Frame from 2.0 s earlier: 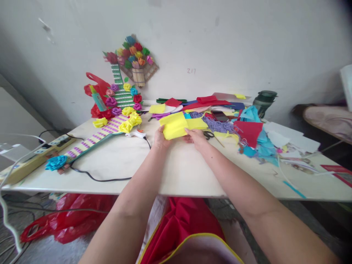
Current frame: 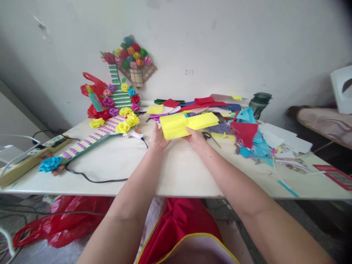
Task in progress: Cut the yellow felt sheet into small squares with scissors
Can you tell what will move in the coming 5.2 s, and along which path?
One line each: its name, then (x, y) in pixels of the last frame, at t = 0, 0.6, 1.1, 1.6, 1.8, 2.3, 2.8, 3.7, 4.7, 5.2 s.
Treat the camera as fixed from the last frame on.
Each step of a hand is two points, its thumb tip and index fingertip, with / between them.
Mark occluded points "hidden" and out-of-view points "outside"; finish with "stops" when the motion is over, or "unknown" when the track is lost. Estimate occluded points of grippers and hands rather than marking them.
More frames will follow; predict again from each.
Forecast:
left hand: (157, 122)/(171, 119) (159, 119)/(170, 117) (168, 125)/(168, 118) (168, 127)/(169, 121) (167, 127)/(168, 121) (168, 127)/(168, 121) (169, 126)/(168, 122) (170, 128)/(169, 123) (171, 130)/(173, 125) (164, 122)/(162, 120)

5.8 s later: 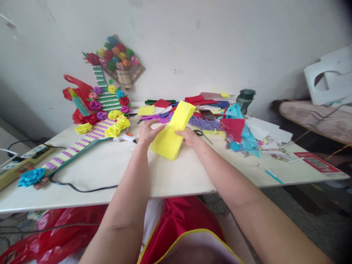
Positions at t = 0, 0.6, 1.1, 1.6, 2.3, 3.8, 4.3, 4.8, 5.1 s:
folded yellow felt sheet: (172, 133) (172, 132) (173, 132) (175, 130) (174, 130) (170, 129) (169, 130) (164, 122) (160, 118)
black-handled scissors: (198, 132) (198, 132) (198, 132) (198, 132) (198, 132) hidden (190, 131) stops
left hand: (163, 127)/(160, 122) (170, 133)/(168, 133) (171, 133)/(167, 136) unknown
right hand: (174, 133)/(173, 128) (174, 133)/(173, 129) (173, 132)/(173, 129) (173, 130)/(173, 126) (171, 131)/(172, 128) (180, 132)/(176, 126) (193, 134)/(193, 131) (194, 134)/(194, 132) (191, 134)/(188, 130)

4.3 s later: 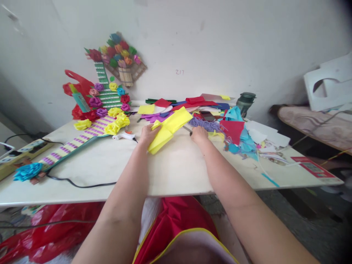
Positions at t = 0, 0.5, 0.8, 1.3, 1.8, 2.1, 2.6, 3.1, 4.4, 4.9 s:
folded yellow felt sheet: (168, 129) (164, 122) (160, 117) (160, 117) (165, 121) (166, 122) (166, 122) (165, 122) (163, 122) (165, 124)
black-handled scissors: (189, 131) (190, 131) (190, 130) (188, 131) (182, 133) (178, 133) (176, 131) stops
left hand: (162, 127)/(161, 128) (157, 123)/(156, 124) (152, 120)/(152, 122) (152, 120)/(152, 121) (156, 122)/(155, 123) (157, 122)/(157, 122) (157, 122)/(156, 123) (157, 122)/(156, 123) (155, 122)/(154, 123) (159, 123)/(158, 124)
right hand: (193, 134)/(193, 132) (194, 135)/(193, 132) (191, 135)/(188, 131) (188, 136)/(184, 134) (181, 137)/(181, 139) (177, 136)/(177, 138) (175, 136)/(175, 137) (174, 136)/(175, 137) (174, 137)/(174, 136) (175, 136)/(177, 138)

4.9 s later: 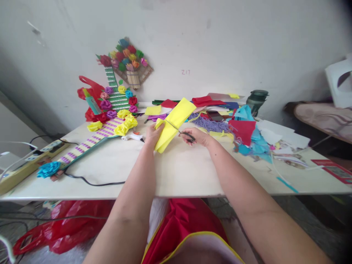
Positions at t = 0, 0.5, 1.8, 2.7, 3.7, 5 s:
folded yellow felt sheet: (172, 125) (172, 124) (172, 126) (171, 129) (169, 132) (166, 137)
left hand: (165, 124)/(165, 125) (164, 124)/(164, 125) (166, 125)/(165, 126) (168, 126)/(168, 128) (169, 128)/(169, 129) (171, 129)/(171, 131)

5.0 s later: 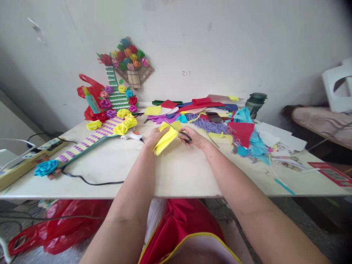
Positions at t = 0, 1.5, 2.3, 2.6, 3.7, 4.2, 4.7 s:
folded yellow felt sheet: (166, 137) (167, 135) (172, 133) (174, 131) (162, 127) hidden hidden
black-handled scissors: (180, 133) (187, 135) hidden hidden (194, 137) stops
left hand: (170, 129)/(170, 131) (164, 125)/(164, 126) (168, 128)/(167, 129) (171, 130)/(169, 132) (157, 131)/(155, 132) unknown
right hand: (178, 135)/(180, 133) (190, 137)/(190, 134) (179, 131)/(183, 136) (182, 129)/(186, 134) (182, 139)/(175, 135) (181, 141)/(177, 142) (178, 145)/(176, 141)

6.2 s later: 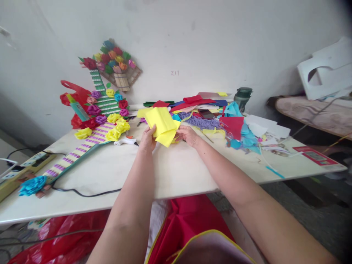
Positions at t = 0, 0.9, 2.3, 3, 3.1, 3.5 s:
folded yellow felt sheet: (160, 124) (159, 126) (148, 127) stops
small yellow felt square: hidden (187, 124) (172, 134) stops
left hand: (157, 126)/(158, 124) (155, 129)/(156, 128) (149, 130)/(149, 131) stops
right hand: (176, 132)/(174, 132) (192, 123)/(191, 121) (176, 135)/(172, 129) (175, 136)/(172, 130) (175, 136)/(173, 129) (176, 135)/(178, 127)

